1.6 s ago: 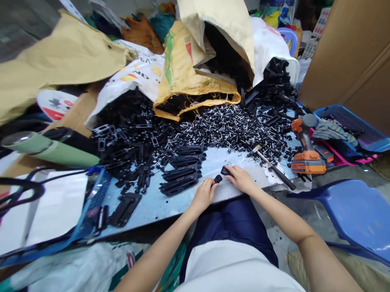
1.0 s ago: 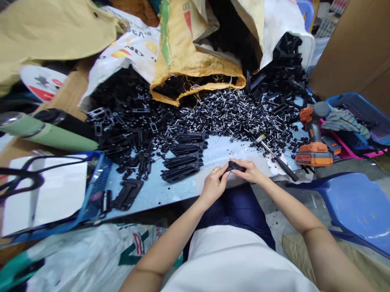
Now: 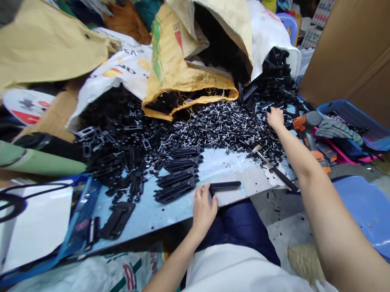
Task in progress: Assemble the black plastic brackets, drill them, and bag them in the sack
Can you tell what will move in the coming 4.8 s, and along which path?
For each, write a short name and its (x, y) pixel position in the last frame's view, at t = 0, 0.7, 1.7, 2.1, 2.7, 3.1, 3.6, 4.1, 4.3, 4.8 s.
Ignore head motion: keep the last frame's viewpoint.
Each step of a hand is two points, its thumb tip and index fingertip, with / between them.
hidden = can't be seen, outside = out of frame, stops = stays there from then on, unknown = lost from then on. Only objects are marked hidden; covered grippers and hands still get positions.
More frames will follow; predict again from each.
long black bracket body: (225, 187) (228, 187) (220, 187) (216, 191) (216, 192) (218, 188) stops
short black bracket link: (212, 195) (215, 198) hidden hidden hidden hidden (214, 203) stops
flat black bracket arm: hidden hidden (245, 178) (239, 192) (238, 191) (240, 185) (243, 183) (237, 185) stops
left hand: (213, 195)/(209, 183) (219, 195)/(215, 181) (224, 189)/(227, 183) (237, 200)/(230, 184) (233, 196)/(229, 185) (232, 184)/(229, 173) (213, 159)/(215, 157) (201, 195)/(201, 190) (203, 199)/(207, 194) (202, 197)/(206, 193)

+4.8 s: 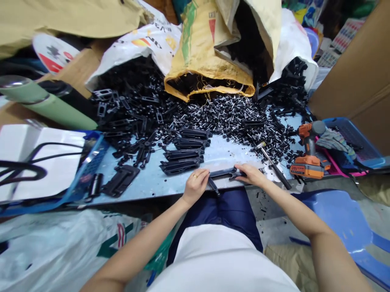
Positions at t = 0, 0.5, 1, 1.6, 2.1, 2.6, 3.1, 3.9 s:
long black bracket body: (222, 173) (224, 173) (224, 174) (221, 172) (221, 173) (222, 173) (226, 191) hidden
short black bracket link: (214, 187) (211, 189) (212, 182) (213, 175) (211, 180) hidden hidden hidden
flat black bracket arm: (239, 175) (251, 178) (251, 178) (251, 178) (251, 178) (242, 177) (239, 189) hidden
left hand: (208, 175)/(212, 172) (212, 186)/(209, 191) (216, 183)/(213, 189) (215, 181)/(211, 186) (213, 182)/(207, 184) (232, 181)/(230, 170) (223, 186)/(217, 185) (197, 177)/(188, 160)
right hand: (235, 179)/(232, 167) (210, 182)/(205, 173) (216, 176)/(200, 171) (218, 173)/(201, 169) (216, 177)/(204, 171) (235, 181)/(231, 171) (237, 191)/(245, 186) (255, 154)/(257, 151)

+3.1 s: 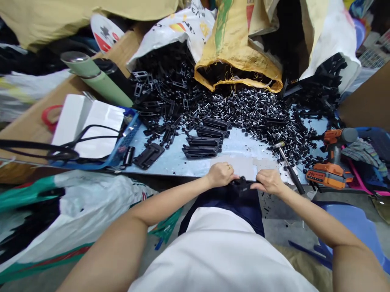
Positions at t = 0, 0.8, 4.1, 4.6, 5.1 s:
orange cordless drill: (335, 153) (335, 153) hidden (212, 90) (208, 99)
left hand: (240, 179)/(231, 177) (213, 166)/(208, 149) (238, 134)/(229, 123) (239, 135)/(230, 123) (236, 135)/(228, 127)
right hand: (252, 187)/(259, 184) (275, 154)/(277, 152) unknown

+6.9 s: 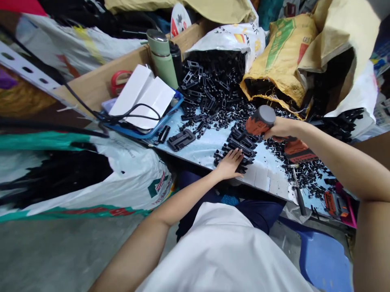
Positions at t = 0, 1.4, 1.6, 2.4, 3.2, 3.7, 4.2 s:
orange cordless drill: hidden (284, 131) (281, 133) (284, 148) (275, 163) (337, 190) (337, 194)
left hand: (244, 177)/(244, 156) (251, 166)/(244, 146) (252, 161)/(243, 141) (242, 177)/(244, 154) (241, 175)/(243, 159) (241, 175)/(240, 157) (238, 173)/(236, 159)

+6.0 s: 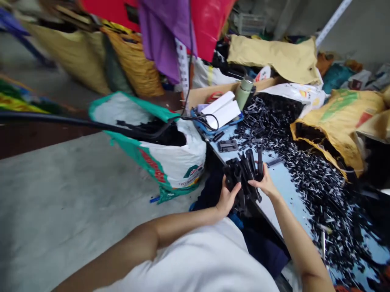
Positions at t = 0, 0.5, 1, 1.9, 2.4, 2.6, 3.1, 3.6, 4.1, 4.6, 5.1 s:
bunch of assembled black brackets: (243, 174) (161, 136) (162, 131) hidden hidden hidden hidden hidden hidden hidden hidden
white and green woven sack: (161, 150) (161, 150) (160, 150) (173, 150) (166, 149) stops
long black bracket body: hidden hidden hidden hidden hidden hidden hidden hidden (308, 195) (286, 213) (279, 212)
short black bracket link: hidden hidden hidden hidden hidden hidden hidden hidden hidden (260, 170) (264, 189)
left hand: (240, 181)/(233, 170) (146, 118)/(149, 118) (149, 114)/(143, 104) (153, 88)/(150, 91) (195, 155)/(183, 163) (249, 181)/(252, 175) (263, 151)/(253, 139) (261, 163)/(261, 157) (279, 172)/(278, 169) (259, 174)/(258, 175) (270, 193)/(267, 192)
right hand: (247, 180)/(253, 162) (155, 123)/(162, 115) (192, 136)/(190, 134) (214, 133)/(216, 145) (241, 166)/(238, 171) (258, 183)/(253, 188) (288, 205)/(281, 211) (351, 176)/(356, 181) (306, 195)/(308, 193) (288, 215)/(297, 212) (279, 215)/(280, 208)

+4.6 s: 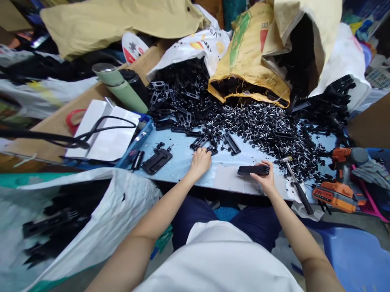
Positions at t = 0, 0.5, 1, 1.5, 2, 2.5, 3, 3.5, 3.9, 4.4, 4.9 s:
long black bracket body: (253, 170) (249, 173) (244, 170) (235, 168) (233, 173) (227, 174) (226, 175) (224, 176) (231, 174) stops
short black bracket link: (210, 151) (222, 166) (234, 169) (228, 166) (227, 189) hidden hidden hidden (224, 184) stops
flat black bracket arm: hidden hidden hidden hidden (308, 137) (267, 160) (247, 187) (249, 182) (253, 177) (253, 177) (248, 177)
left hand: (210, 157)/(212, 157) (225, 167)/(226, 166) (233, 172)/(236, 164) (227, 168)/(229, 159) (230, 173)/(234, 167) (249, 166)/(251, 157) (239, 177)/(242, 173) (243, 186)/(240, 177) (223, 146)/(226, 147) (216, 170)/(217, 175) (215, 169)/(215, 174)
right hand: (251, 173)/(259, 163) (247, 177)/(247, 169) (240, 173)/(236, 163) (235, 172)/(233, 160) (306, 135)/(308, 135) (276, 152)/(272, 150) (248, 189)/(252, 186) (245, 183)/(248, 181) (254, 151)/(253, 149) (251, 160)/(248, 162) (248, 169)/(246, 170)

